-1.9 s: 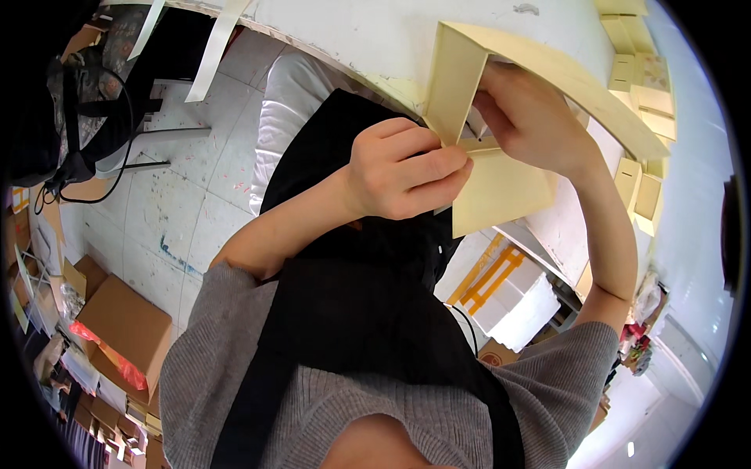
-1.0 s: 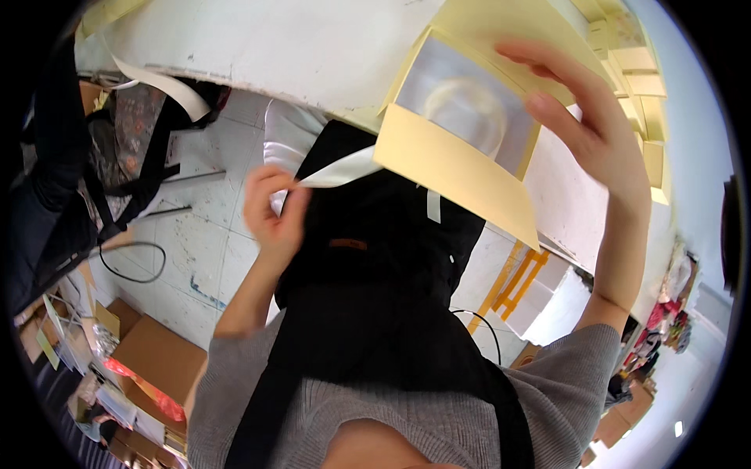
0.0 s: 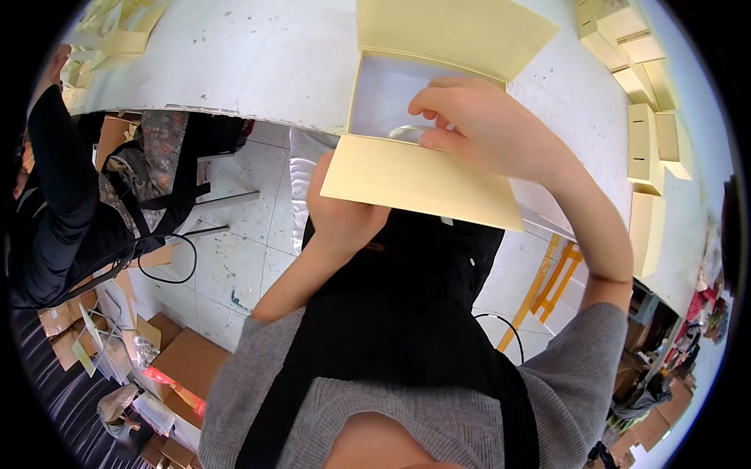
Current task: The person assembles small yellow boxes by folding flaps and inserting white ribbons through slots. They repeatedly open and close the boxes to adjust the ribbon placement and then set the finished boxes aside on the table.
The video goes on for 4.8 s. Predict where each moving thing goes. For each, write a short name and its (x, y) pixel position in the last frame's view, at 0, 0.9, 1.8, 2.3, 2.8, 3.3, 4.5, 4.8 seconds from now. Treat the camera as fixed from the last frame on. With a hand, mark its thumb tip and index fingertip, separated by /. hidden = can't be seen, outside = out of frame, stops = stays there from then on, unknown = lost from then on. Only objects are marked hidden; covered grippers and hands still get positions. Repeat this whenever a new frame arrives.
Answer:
yellow gift box: (428, 108) (422, 128) (423, 126) (182, 1) stops
white satin ribbon: (407, 131) (393, 133) (409, 145) (208, 85) stops
yellow gift box: hidden hidden hidden hidden outside (431, 15) (476, 132) (467, 159)
yellow gift box: hidden hidden hidden hidden (554, 1) (395, 81) (509, 27) (509, 27)
left hand: (387, 174)/(378, 156) (352, 175)/(343, 160) (374, 202)/(362, 169) (297, 195)/(273, 173) (410, 60)/outside (402, 9)/outside (445, 99)/(457, 45) (403, 229)/(442, 130)
right hand: (437, 137)/(427, 112) (412, 133)/(403, 128) (451, 235)/(441, 178) outside outside (494, 23)/outside (558, 194)/(561, 206) (531, 237)/(526, 238)

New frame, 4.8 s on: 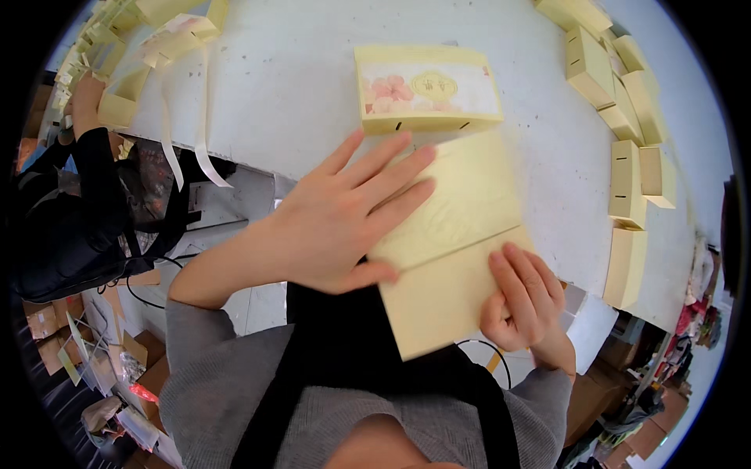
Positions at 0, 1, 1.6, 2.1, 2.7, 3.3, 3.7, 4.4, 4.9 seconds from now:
yellow gift box: (446, 217) (416, 152) (416, 152) (416, 152) (397, 175) (387, 159) (353, 121) (381, 173) (373, 167)
white satin ribbon: hidden (447, 153) (500, 145) (475, 92) (373, 193) (330, 122) (335, 232) (310, 159) (306, 153)
left hand: (384, 282)/(424, 190) (431, 138)/(410, 123) (138, 25)/(170, 2) (194, 91)/(201, 67) (393, 239)/(394, 224) (341, 219)/(321, 155) (306, 195)/(293, 159) (375, 288)/(383, 282) (371, 286)/(377, 277)
right hand: (505, 289)/(499, 290) (507, 183)/(509, 166) (505, 78)/(500, 87) (468, 84)/(466, 95) (461, 145)/(465, 137) (461, 100)/(483, 106) (442, 75)/(461, 70) (432, 148)/(447, 153) (427, 156)/(446, 160)

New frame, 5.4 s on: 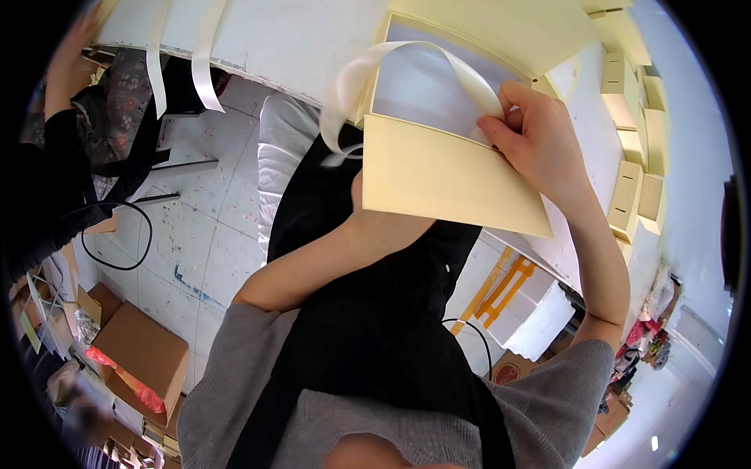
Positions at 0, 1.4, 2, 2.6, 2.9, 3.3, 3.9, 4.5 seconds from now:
yellow gift box: (446, 100) (461, 119) (474, 130) (465, 120) (476, 132) (476, 132) (472, 152) (481, 146)
white satin ribbon: (393, 49) (393, 21) (443, 138) (341, 60) (424, 69) (495, 57) (494, 129) (500, 131)
left hand: (449, 189)/(452, 172) (249, 133)/(248, 110) (434, 123)/(449, 115) (206, 62)/(254, 24) outside (417, 40)/outside (409, 213)/(423, 209) (423, 211)/(427, 213)
right hand: (484, 124)/(504, 128) (496, 156)/(491, 158) (490, 159)/(496, 159) (495, 146)/(509, 163) (527, 138)/(532, 117) (492, 87)/(505, 112) (465, 162)/(471, 161) (477, 152)/(471, 150)

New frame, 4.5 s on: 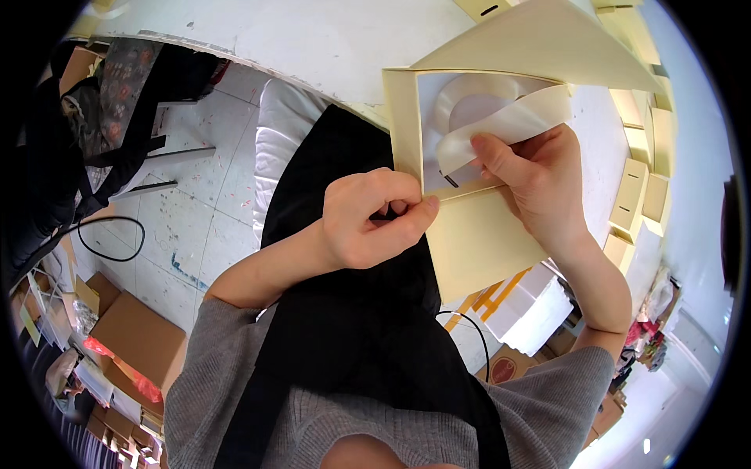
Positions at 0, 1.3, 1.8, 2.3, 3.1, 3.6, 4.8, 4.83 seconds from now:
yellow gift box: (483, 135) (498, 115) (492, 122) (498, 163) hidden hidden hidden hidden
white satin ribbon: (505, 120) (489, 83) (488, 65) (501, 153) outside stops
yellow gift box: (487, 8) hidden hidden hidden (521, 28) (503, 117) (496, 161) (495, 157)
left hand: (420, 202)/(424, 205) (435, 154)/(420, 137) (457, 152)/(430, 153) (389, 239)/(383, 243) (305, 183)/(293, 180) (462, 144)/(444, 66) (437, 149)/(479, 84) (436, 148)/(479, 82)
right hand: (480, 141)/(473, 139) (466, 115)/(468, 119) (465, 107)/(467, 112) (513, 273)/(543, 196) (514, 22)/outside (497, 177)/(544, 104) (513, 197)/(525, 136) (514, 193)/(535, 144)

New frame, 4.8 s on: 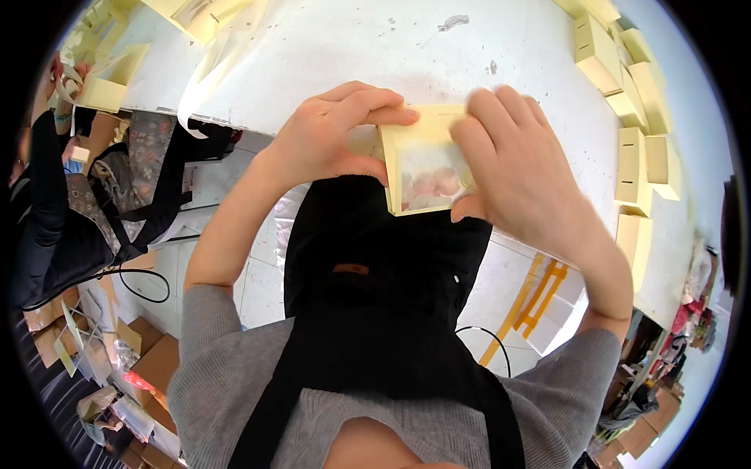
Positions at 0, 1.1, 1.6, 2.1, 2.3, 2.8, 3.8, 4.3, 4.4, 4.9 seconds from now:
yellow gift box: (432, 162) (440, 123) (440, 123) (440, 123) (440, 123) (430, 138) (430, 147) (434, 137) (427, 138) (417, 139)
white satin ribbon: hidden (461, 122) (530, 71) (542, 31) (371, 78) (385, 150) (398, 127) (393, 55) (405, 41) (419, 89)
left hand: (391, 169)/(404, 102) (445, 113)/(425, 97) unknown
right hand: (471, 191)/(464, 138) (517, 99)/(506, 59) (554, 73)/(565, 85) (519, 39)/(526, 56) (474, 68)/(484, 83) (485, 131)/(496, 132) (500, 150)/(503, 150) (504, 145)/(505, 148) (501, 145)/(502, 148) (491, 146)/(484, 139)

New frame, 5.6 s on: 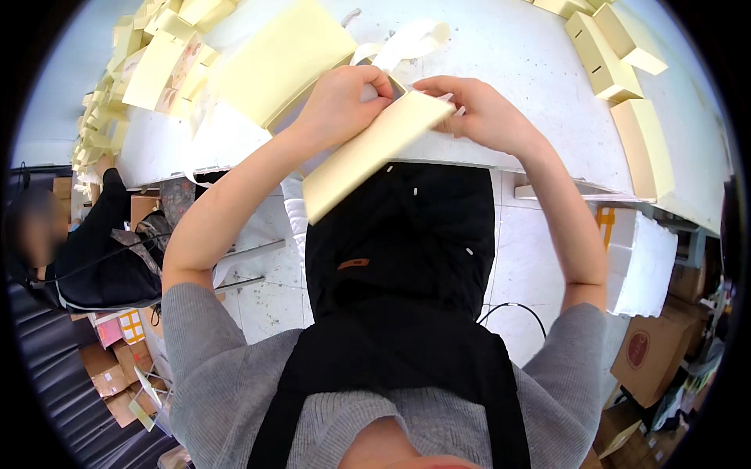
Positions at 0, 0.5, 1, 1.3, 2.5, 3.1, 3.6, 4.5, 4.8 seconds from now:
yellow gift box: (334, 111) (345, 136) (344, 129) (319, 130) (319, 130) (319, 130) (319, 130) (368, 134) (369, 133)
white satin ribbon: (405, 45) (415, 67) (345, 111) (319, 104) (341, 44) (277, 43) (306, 81) (319, 98) (318, 104)
left hand: (388, 103)/(384, 101) (382, 129)/(389, 127) (370, 102)/(383, 94) (257, 64)/(271, 50) (325, 20)/(344, 16) (249, 19)/(268, 13) (279, 94)/(265, 65) (346, 196)/(347, 190) (348, 193)/(349, 189)
right hand: (433, 120)/(422, 100) (424, 142)/(426, 127) (433, 209)/(431, 203) (511, 241)/(505, 213) (353, 66)/(363, 52) (285, 23)/outside (290, 43)/(297, 66) (327, 137)/(311, 137) (331, 140)/(318, 141)

